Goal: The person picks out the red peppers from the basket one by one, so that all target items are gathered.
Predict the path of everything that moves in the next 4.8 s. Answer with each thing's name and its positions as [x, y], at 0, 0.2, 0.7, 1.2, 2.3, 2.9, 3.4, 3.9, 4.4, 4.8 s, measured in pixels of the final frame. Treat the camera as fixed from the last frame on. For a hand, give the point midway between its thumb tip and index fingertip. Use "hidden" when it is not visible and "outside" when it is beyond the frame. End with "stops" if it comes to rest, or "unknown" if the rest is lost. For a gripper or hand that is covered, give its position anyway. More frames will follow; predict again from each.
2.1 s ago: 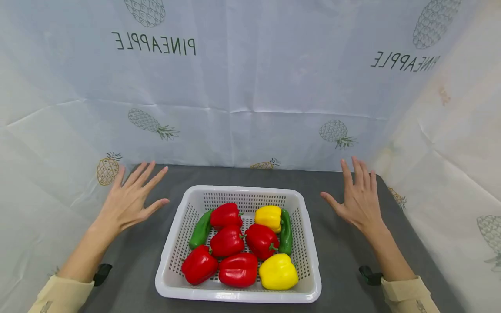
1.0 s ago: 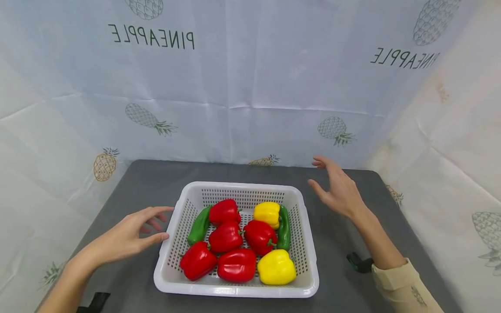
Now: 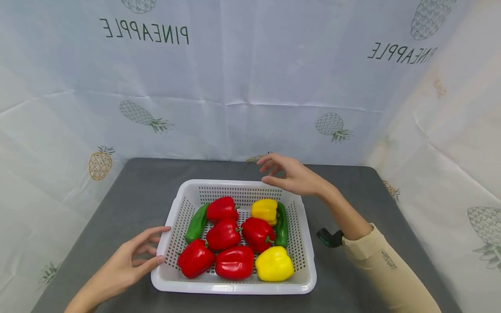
red bell pepper: [222, 210] [222, 210] [222, 210] [221, 209] [217, 210] [215, 211] [216, 210] [220, 207] [227, 198] [235, 190]
right hand: [260, 175] [248, 182] [230, 198] [226, 206] [222, 208] [219, 210] [218, 210] [221, 209] [231, 198] [242, 188]

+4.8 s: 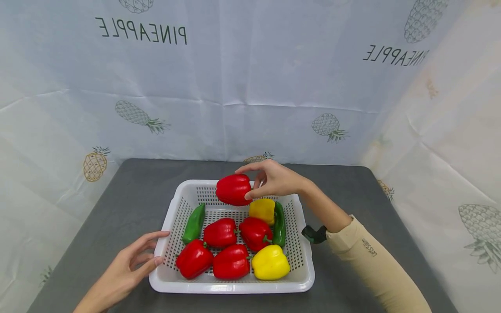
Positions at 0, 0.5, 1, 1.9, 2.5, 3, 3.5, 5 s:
red bell pepper: [233, 190] [251, 183] [276, 173] [311, 173] [314, 187] [313, 192] stops
right hand: [240, 188] [260, 182] [286, 171] [322, 173] [324, 187] [321, 192] [318, 190] [311, 186]

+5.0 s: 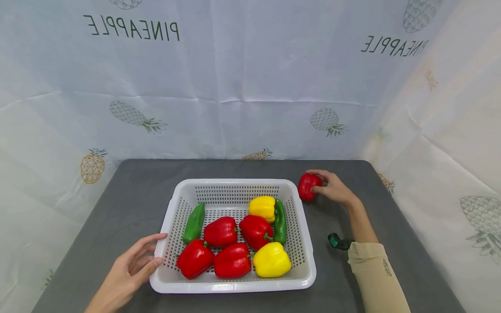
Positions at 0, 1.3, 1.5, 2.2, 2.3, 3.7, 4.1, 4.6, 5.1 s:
right hand: [310, 182] [311, 175] [310, 171] [298, 164] [290, 164] [213, 210] [214, 221] [213, 228] [213, 232]

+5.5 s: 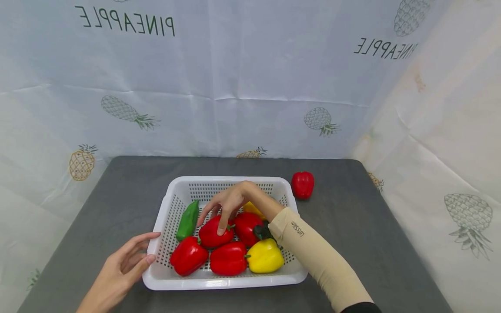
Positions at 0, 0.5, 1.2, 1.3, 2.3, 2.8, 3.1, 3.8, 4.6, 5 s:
red bell pepper: [216, 232] [215, 222] [236, 202] [238, 201] [280, 187] [304, 181] [318, 182] [334, 183] [332, 191] [330, 193]
right hand: [207, 233] [208, 224] [233, 202] [236, 202] [281, 186] [307, 179] [321, 180] [339, 181] [337, 186] [337, 188]

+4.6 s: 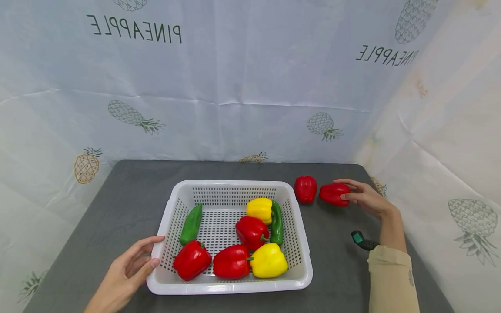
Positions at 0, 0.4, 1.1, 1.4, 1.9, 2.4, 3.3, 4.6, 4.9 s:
red bell pepper: [335, 195] [332, 197] [333, 195] [331, 193] [330, 192] stops
right hand: [340, 190] [339, 191] [340, 187] [337, 183] [334, 183] [332, 182] [330, 178] [258, 179] [246, 192]

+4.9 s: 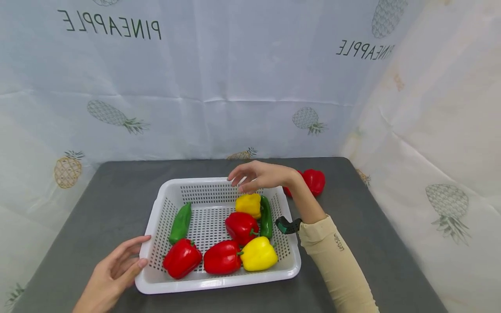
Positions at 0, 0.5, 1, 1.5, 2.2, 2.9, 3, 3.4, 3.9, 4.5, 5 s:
red bell pepper: [242, 228] [242, 228] [239, 228] [237, 227] [238, 228] [222, 228] [220, 228] [219, 228] [218, 228] [219, 215] [235, 201]
right hand: [234, 189] [231, 205] [228, 207] [225, 206] [231, 210] [216, 215] [215, 214] [213, 221] [213, 232] [215, 219] [234, 201]

